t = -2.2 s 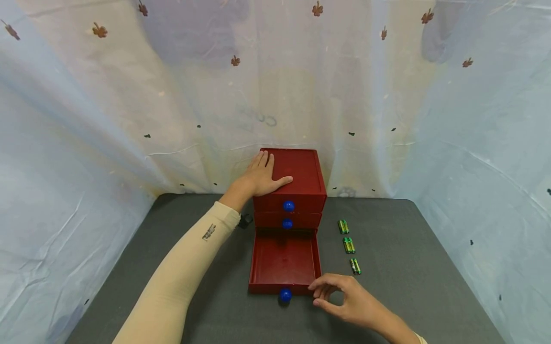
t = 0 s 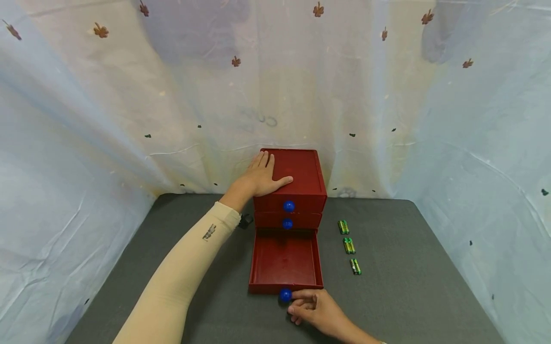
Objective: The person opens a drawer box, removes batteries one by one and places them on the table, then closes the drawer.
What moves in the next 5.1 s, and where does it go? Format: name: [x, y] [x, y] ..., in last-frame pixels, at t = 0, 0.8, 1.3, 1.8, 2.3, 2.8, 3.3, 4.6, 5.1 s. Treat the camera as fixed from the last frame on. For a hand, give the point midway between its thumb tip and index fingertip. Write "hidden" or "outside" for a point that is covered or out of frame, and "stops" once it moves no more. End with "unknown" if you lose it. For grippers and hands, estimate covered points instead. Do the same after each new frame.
red drawer with blue knob: [286, 268] [287, 263] [288, 260] [286, 255] [287, 251] [287, 246] [286, 242] [287, 237] [287, 236]
right hand: [285, 306] [285, 296] [285, 289] [284, 279] [284, 271] [284, 262] [284, 255] [285, 244] [284, 243]

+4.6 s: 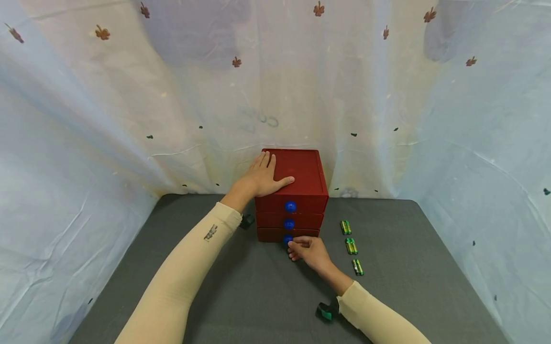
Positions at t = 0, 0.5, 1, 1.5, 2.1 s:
right hand: [286, 244] [285, 243] [286, 242] [287, 244] [301, 244]

